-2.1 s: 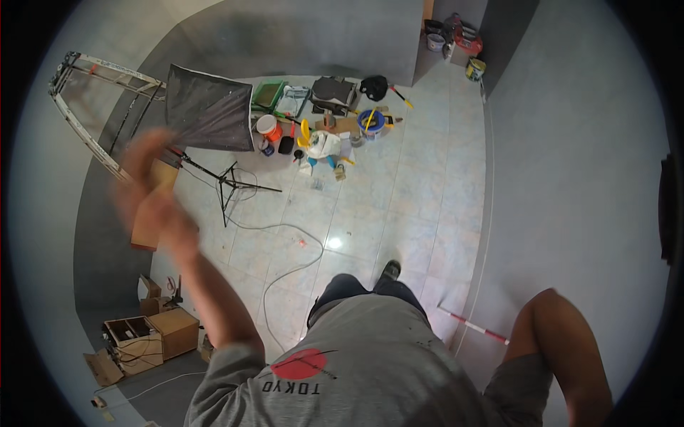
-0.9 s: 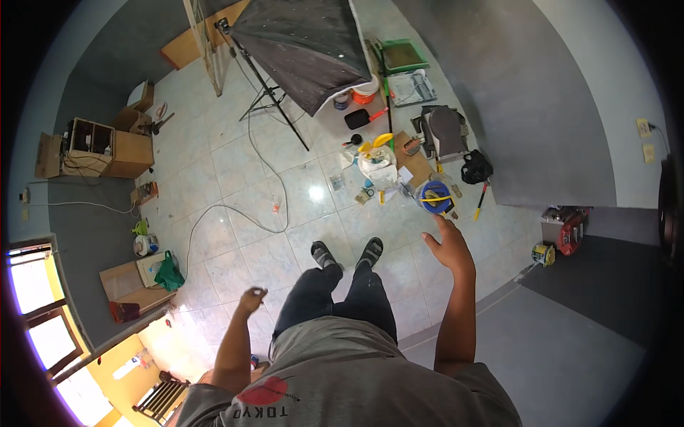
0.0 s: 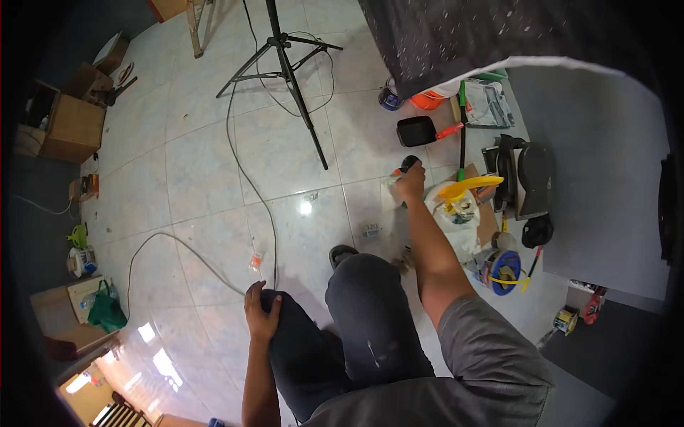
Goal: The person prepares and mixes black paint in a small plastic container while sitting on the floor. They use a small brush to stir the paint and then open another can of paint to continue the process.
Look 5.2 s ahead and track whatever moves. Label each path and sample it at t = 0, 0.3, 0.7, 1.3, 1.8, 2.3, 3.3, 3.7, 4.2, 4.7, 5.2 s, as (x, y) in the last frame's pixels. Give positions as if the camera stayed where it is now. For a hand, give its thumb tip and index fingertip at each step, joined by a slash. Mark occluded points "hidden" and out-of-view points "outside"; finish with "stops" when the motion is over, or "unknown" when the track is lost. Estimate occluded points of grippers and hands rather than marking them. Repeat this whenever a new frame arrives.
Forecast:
black rectangular plastic tray: (416, 131) (416, 131) (416, 131) (416, 131) (382, 136) (347, 183) (314, 211) stops
small round can of black paint: (410, 163) (410, 163) (410, 163) (410, 163) (401, 169) (384, 176) (358, 201) stops
paintbrush with orange-tipped handle: (399, 172) (399, 172) (399, 172) (399, 172) (380, 162) (357, 169) (349, 209) (360, 193) (341, 198) (326, 207) (325, 204)
left hand: (277, 297)/(263, 283) (295, 278)/(288, 263) (373, 170)/(368, 141) (407, 158)/(401, 119) (390, 164)/(378, 130) (356, 216)/(331, 188) (321, 249)/(314, 226) (322, 247)/(316, 228) (320, 245)/(311, 226) stops
right hand: (397, 177)/(414, 163) (401, 183)/(430, 168) (399, 183)/(421, 161) (397, 186)/(424, 157) (402, 184)/(418, 162) (386, 187)/(401, 160) (347, 221)/(352, 212) (370, 201)/(373, 203) (376, 196)/(376, 199) (361, 212)/(362, 206) (365, 210)/(366, 203)

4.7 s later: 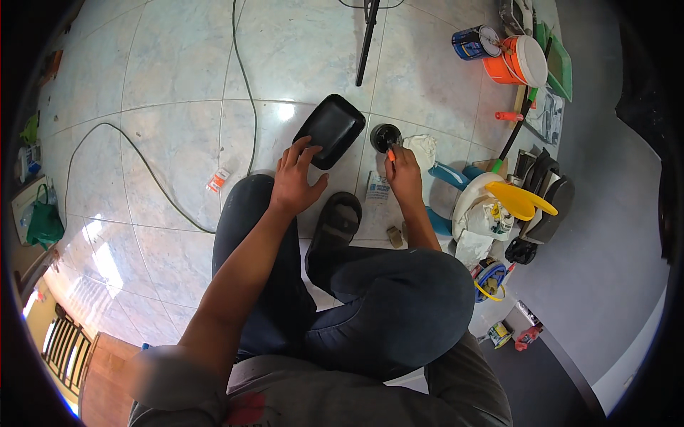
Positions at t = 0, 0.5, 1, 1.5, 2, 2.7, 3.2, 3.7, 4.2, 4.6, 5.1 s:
black rectangular plastic tray: (330, 131) (330, 131) (330, 131) (330, 131) (330, 131) (331, 129) (334, 129) (336, 130) (336, 130) (345, 137) (346, 136)
paintbrush with orange-tipped handle: (389, 151) (403, 151) (403, 142) (415, 143) (419, 148) (415, 149) (416, 151) (422, 151) (426, 156) (426, 154) (348, 153)
right hand: (389, 154)/(393, 147) (399, 156)/(403, 147) (400, 145)/(402, 144) (416, 145)/(416, 149) (425, 148)/(421, 152) (421, 154)/(421, 154) (417, 154)/(418, 154) (434, 155)/(427, 158) (439, 161)/(429, 163) (441, 161)/(430, 162) (350, 162)/(352, 147)

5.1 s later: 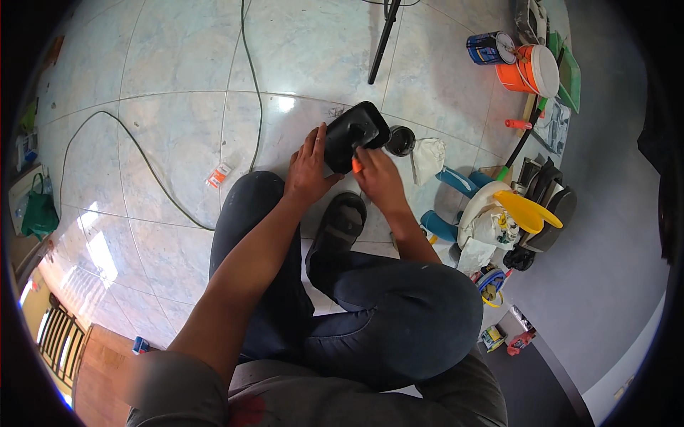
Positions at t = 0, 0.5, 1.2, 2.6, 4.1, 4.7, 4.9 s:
paintbrush with orange-tipped handle: (356, 154) (372, 136) (352, 147) (368, 130) (351, 142) (341, 149) (345, 152)
right hand: (357, 163)/(360, 148) (371, 145)/(374, 138) (352, 155)/(353, 144) (369, 139)/(373, 125) (351, 148)/(352, 140) (339, 156)/(342, 144) (339, 159)/(340, 148)

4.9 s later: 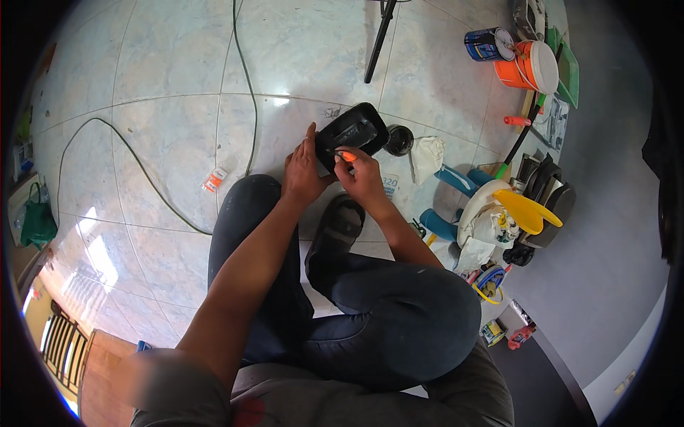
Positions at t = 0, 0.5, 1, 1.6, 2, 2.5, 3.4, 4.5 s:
paintbrush with orange-tipped handle: (343, 154) (346, 152) (349, 147) (362, 144) (366, 141) (349, 164) (364, 149) (355, 172)
right hand: (338, 160)/(338, 150) (343, 158)/(346, 152) (348, 155)/(355, 155) (359, 153)/(363, 146) (367, 150)/(369, 142) (345, 172)/(348, 163) (368, 148)/(372, 144) (359, 180)/(363, 161)

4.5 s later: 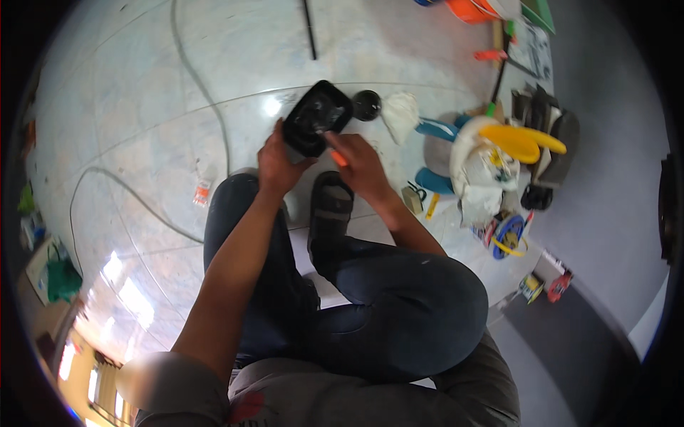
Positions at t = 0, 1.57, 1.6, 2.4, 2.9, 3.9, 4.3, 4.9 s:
black rectangular plastic tray: (317, 118) (337, 127) stops
paintbrush with orange-tipped handle: (329, 147) (312, 151) (316, 153) (306, 155) (303, 154) (320, 155) (304, 147) (311, 136)
left hand: (317, 160)/(283, 118) (306, 150)/(316, 160) (308, 151)/(318, 162) (299, 152)/(311, 164) (296, 153)/(309, 163) (316, 166)/(319, 173) (313, 157)/(306, 165) (326, 163)/(307, 155)
right hand: (337, 154)/(334, 134) (428, 199)/(429, 195) (429, 199)/(430, 194) (402, 183)/(411, 186) (405, 191)/(407, 189) (428, 213)/(427, 213) (403, 150)/(403, 147) (362, 120)/(364, 117)

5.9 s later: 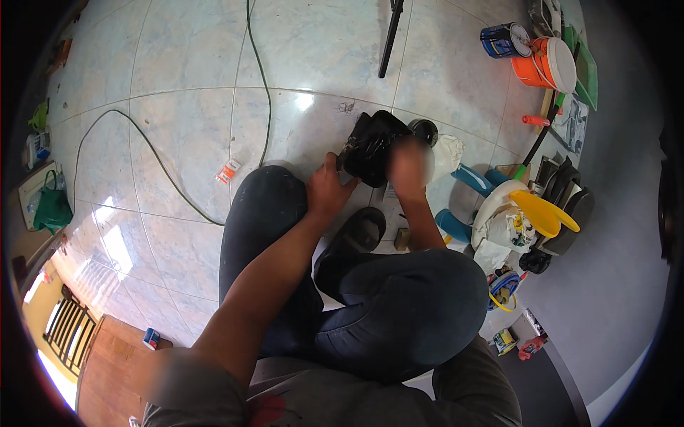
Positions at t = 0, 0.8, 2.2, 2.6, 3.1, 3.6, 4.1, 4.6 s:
paintbrush with orange-tipped handle: (349, 145) (349, 148) (340, 133) stops
right hand: (396, 156)/(397, 153) (373, 180)/(374, 177) (361, 170)/(361, 167) (361, 167)/(362, 162) (367, 163)/(368, 155) (375, 159)/(376, 158) (365, 161)/(363, 159) (365, 166)/(364, 161)

